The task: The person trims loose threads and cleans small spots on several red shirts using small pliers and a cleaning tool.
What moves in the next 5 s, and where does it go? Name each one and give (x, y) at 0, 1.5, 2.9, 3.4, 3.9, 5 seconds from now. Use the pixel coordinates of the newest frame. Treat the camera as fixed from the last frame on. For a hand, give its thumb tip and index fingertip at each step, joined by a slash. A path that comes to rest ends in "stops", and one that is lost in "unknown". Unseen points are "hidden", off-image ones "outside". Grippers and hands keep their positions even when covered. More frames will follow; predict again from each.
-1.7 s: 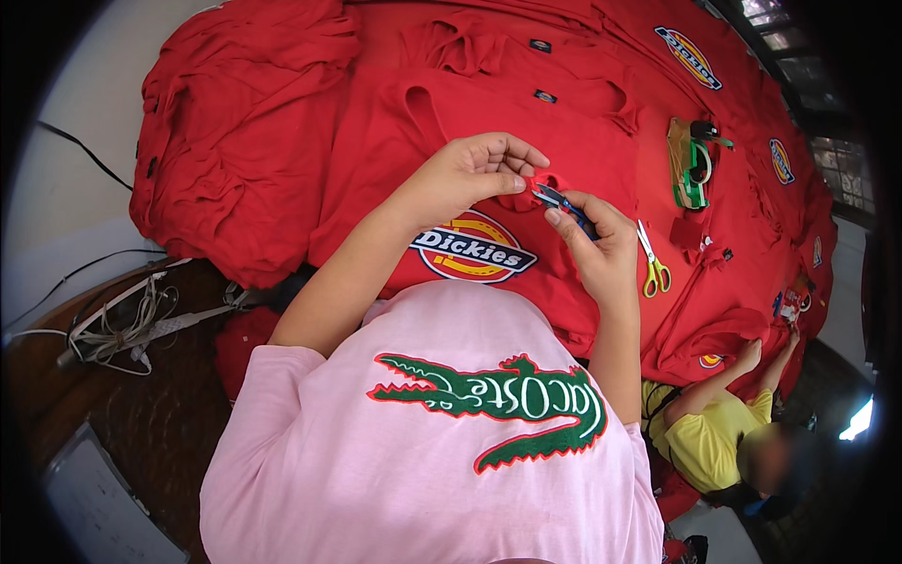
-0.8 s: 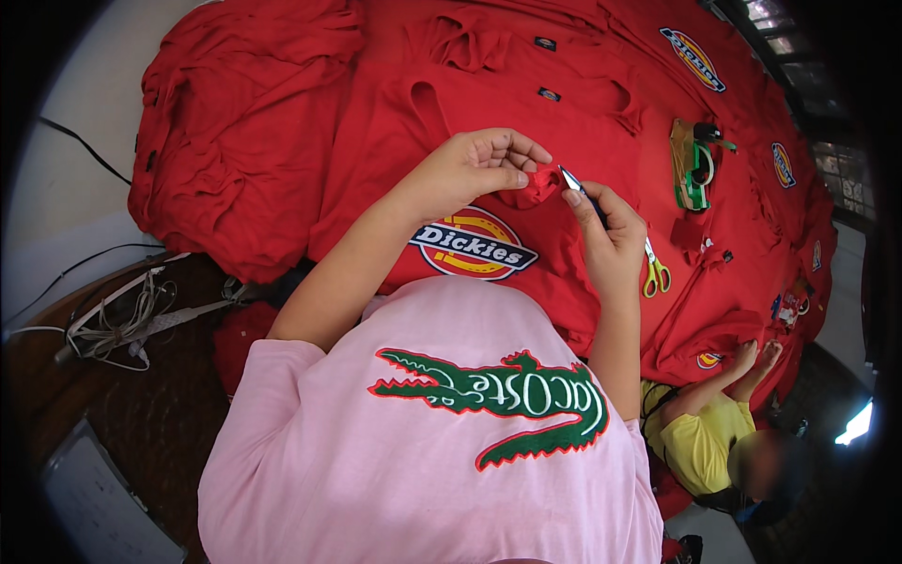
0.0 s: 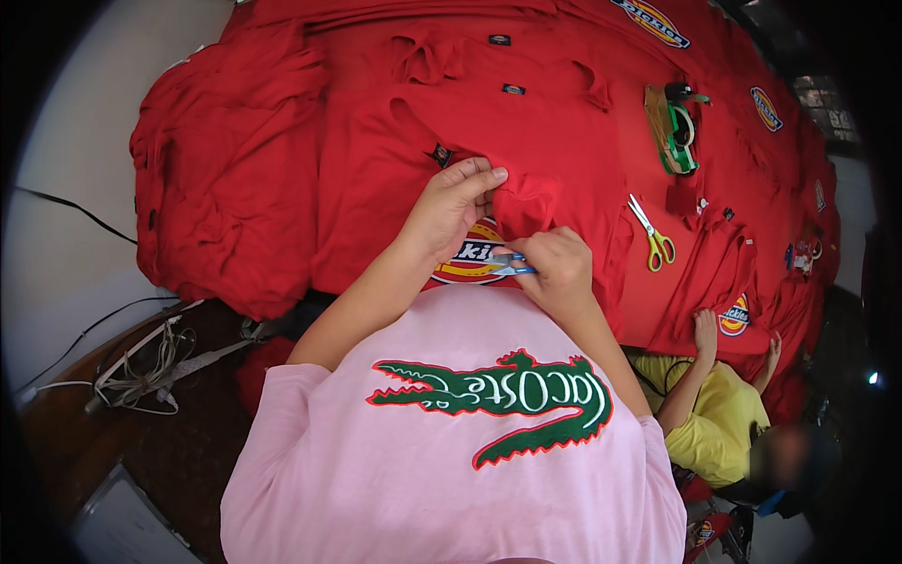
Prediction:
blue thread snips: (513, 265) (583, 195) (564, 201) (587, 196) (589, 193) (615, 185)
left hand: (499, 169)/(498, 173) (508, 174)/(515, 178) (513, 169)/(510, 171) (509, 152)/(524, 172) (517, 168)/(518, 181) (522, 158)/(525, 175)
right hand: (517, 250)/(520, 240) (544, 193)/(541, 185) (521, 197)/(521, 191) (557, 180)/(557, 202) (549, 184)/(548, 186) (595, 165)/(596, 197)

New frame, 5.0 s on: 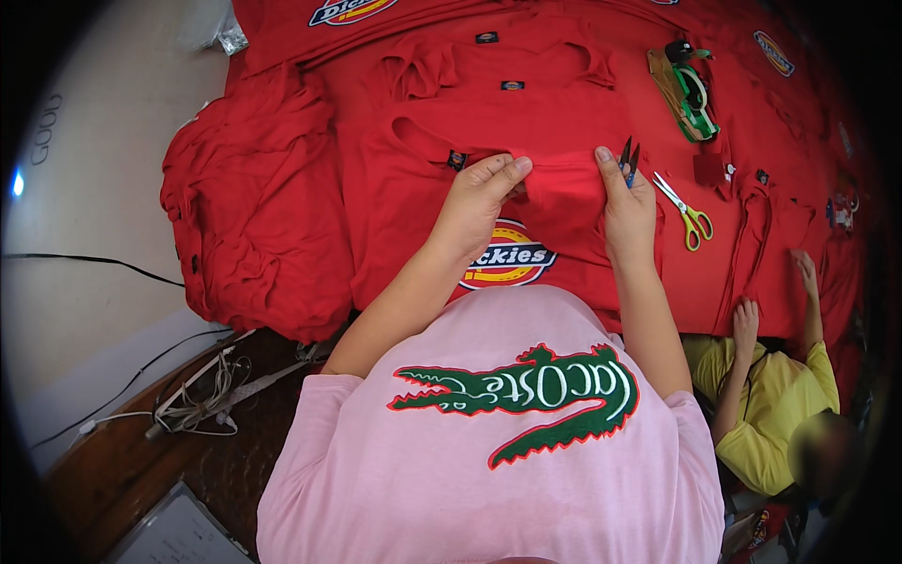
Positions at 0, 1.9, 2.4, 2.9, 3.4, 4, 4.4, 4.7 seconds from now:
blue thread snips: (627, 166) hidden hidden hidden hidden (450, 126) (475, 112) (656, 127)
red sleeveless Dickies shirt: (507, 223) (483, 220) (483, 220) (483, 220) (483, 220) (463, 222) (469, 213) (488, 204)

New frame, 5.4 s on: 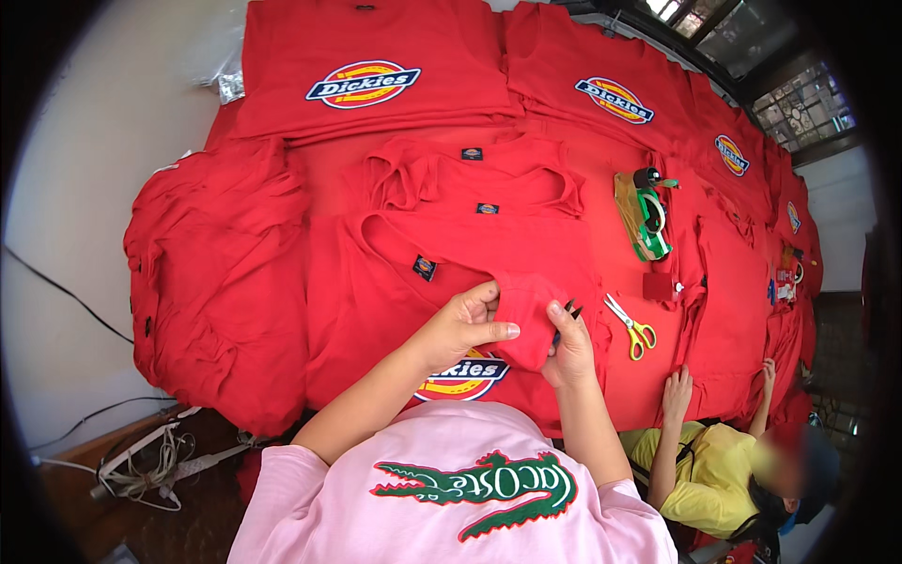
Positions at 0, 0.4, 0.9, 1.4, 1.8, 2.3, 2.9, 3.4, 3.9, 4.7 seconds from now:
blue thread snips: (569, 316) (565, 369) (591, 375) (578, 376) (578, 359) (571, 358) (606, 319) (609, 377) stops
red sleeveless Dickies shirt: (437, 317) (458, 359) (475, 372) (473, 375) (471, 374) (466, 378) (460, 342) (444, 347) (443, 351) (432, 351)
left hand: (516, 328)/(527, 286) (466, 320)/(488, 339) (487, 318)/(507, 337) (489, 314)/(502, 325) (494, 317)/(509, 331) (500, 328)/(504, 335) (401, 277)/(401, 256) (330, 367)/(319, 350) (333, 380)/(320, 374) (187, 356)/(160, 335)
right hand: (552, 304)/(538, 294) (528, 345)/(521, 327) (561, 342)/(552, 333) (546, 345)/(536, 334) (544, 335)/(540, 333) (537, 339)/(541, 339) (600, 318)/(611, 301) (564, 379)/(574, 363) (579, 392)/(585, 385) (695, 384)/(706, 373)

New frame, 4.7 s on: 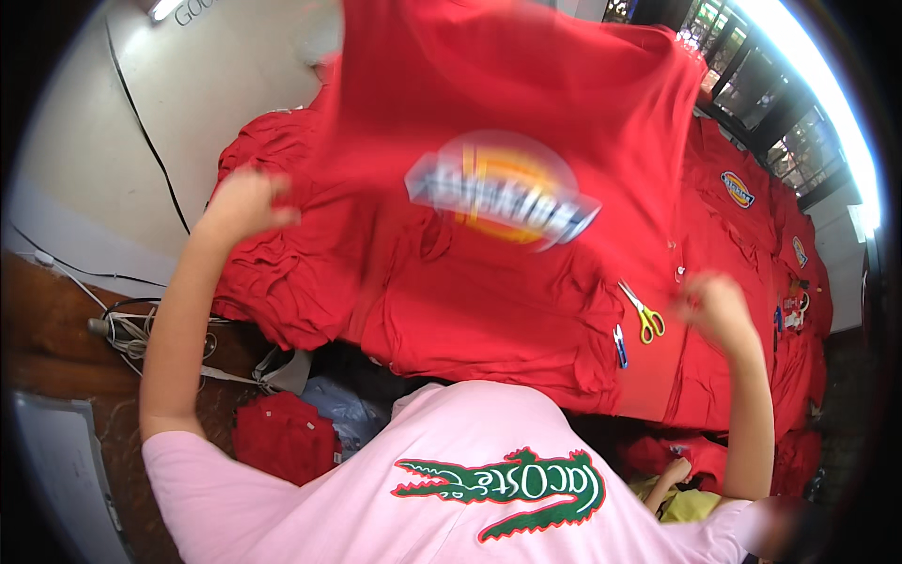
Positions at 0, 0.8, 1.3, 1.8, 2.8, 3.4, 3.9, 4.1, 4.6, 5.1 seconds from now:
blue thread snips: (620, 348) (620, 348) (620, 348) (620, 348) (620, 348) (620, 348) (620, 348) (620, 348) (631, 374) (571, 292)
red sleeveless Dickies shirt: (507, 155) (538, 204) (526, 186) (649, 49) (636, 123) stops
red inside-out sleeveless shirt: (486, 310) (486, 310) (486, 310) (486, 310) (486, 310) (496, 325) (510, 335) (512, 340) (520, 324) (508, 320)
left hand: (288, 206)/(273, 183) (330, 140)/(327, 100) (335, 64)/(344, 55) (521, 25)/(527, 18) (408, 286)/(402, 268) (385, 317)/(385, 302) (509, 318)/(514, 307) (529, 299)/(533, 288) (540, 300)/(545, 290) (526, 298)/(532, 285)
right hand: (695, 308)/(702, 294) (713, 252)/(723, 219) (700, 141)/(693, 130) (754, 116)/(749, 109) (581, 298)/(600, 283) (607, 387)/(611, 392) (633, 350)/(641, 339) (640, 356)/(656, 345) (631, 382)/(635, 377) (554, 312)/(559, 304)

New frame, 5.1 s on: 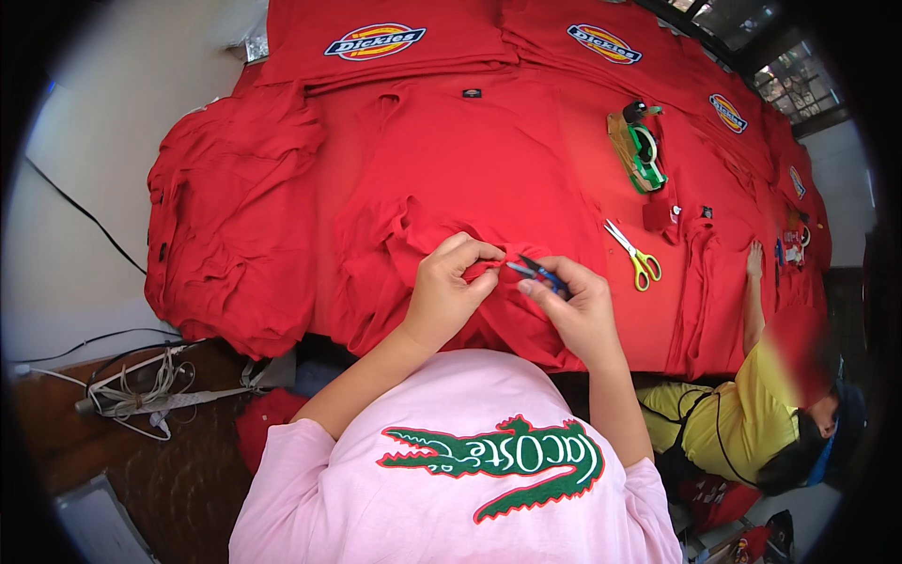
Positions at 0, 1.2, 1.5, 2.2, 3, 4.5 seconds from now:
blue thread snips: (541, 276) (519, 290) (586, 255) (529, 293) (559, 265) (550, 282)
left hand: (492, 270)/(497, 255) (483, 279)/(476, 278) (478, 252)/(481, 246) (488, 268)/(499, 258) (480, 257)/(494, 256) (484, 248)/(501, 252)
right hand: (528, 285)/(534, 273) (510, 292)/(515, 286) (579, 264)/(574, 262) (517, 291)/(523, 290) (558, 271)/(546, 272) (537, 280)/(555, 264)

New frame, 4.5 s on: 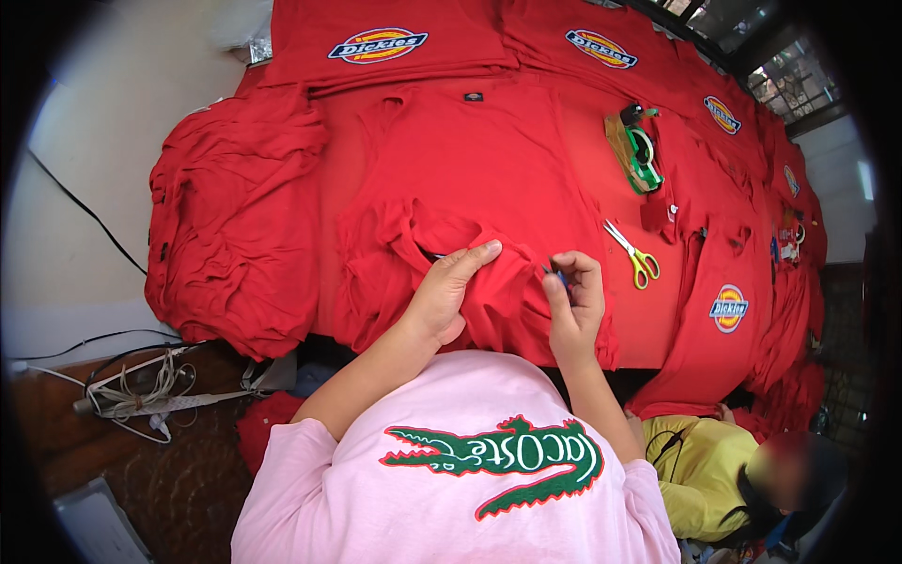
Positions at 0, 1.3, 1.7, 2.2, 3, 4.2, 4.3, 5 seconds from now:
blue thread snips: (558, 275) (639, 279) (616, 282) (635, 291) (527, 278) (502, 269) stops
red inside-out sleeveless shirt: (482, 296) (494, 249) (477, 257) (471, 260) (502, 243) stops
left hand: (490, 245)/(507, 250) (365, 198)/(370, 196) (404, 273)/(405, 261) (402, 292)/(397, 273) (485, 280)/(486, 260) (482, 273)/(487, 261) stops
right hand: (543, 276)/(560, 260) (623, 273)/(617, 266) (610, 281)/(598, 280) (629, 290)/(625, 289) (509, 272)/(514, 266) (505, 277)/(496, 289) stops

